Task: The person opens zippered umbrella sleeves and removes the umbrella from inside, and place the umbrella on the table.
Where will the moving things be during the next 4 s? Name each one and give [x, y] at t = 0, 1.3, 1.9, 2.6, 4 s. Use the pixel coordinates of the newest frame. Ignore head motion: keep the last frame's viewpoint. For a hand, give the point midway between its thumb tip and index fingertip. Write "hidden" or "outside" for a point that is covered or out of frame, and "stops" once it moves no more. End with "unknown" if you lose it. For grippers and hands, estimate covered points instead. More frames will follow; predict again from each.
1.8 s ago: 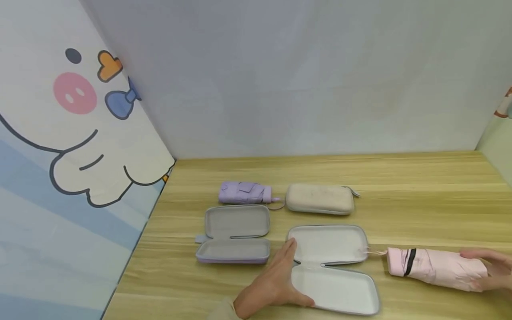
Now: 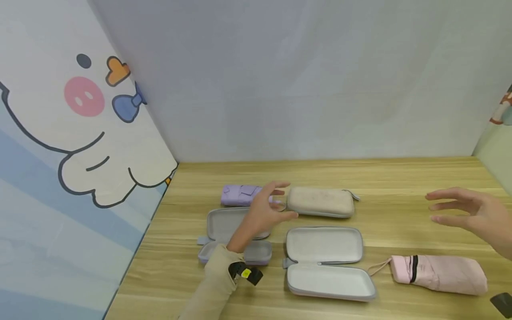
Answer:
right hand: [415, 202] [344, 194] [336, 188] [340, 192] [344, 192]

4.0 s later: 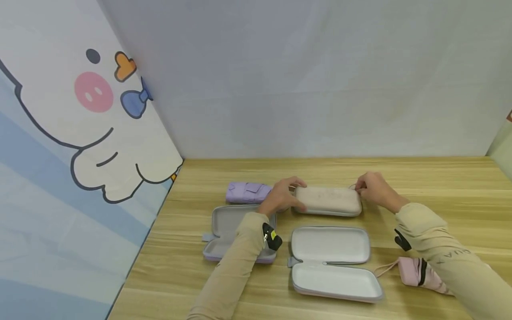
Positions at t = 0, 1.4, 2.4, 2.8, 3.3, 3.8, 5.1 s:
right hand: [351, 190] [356, 200] [358, 200] [361, 203] [361, 209] [362, 212] [356, 217]

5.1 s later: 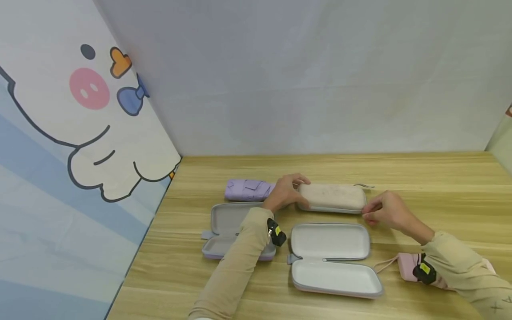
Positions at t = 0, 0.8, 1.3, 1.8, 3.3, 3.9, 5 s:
right hand: [354, 213] [350, 211] [349, 210] [343, 210] [335, 210] [334, 209] [328, 209]

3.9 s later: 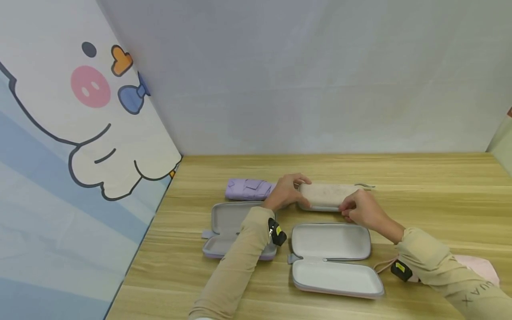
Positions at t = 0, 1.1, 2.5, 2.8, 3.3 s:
right hand: [335, 209] [329, 209] [319, 207] [317, 207] unknown

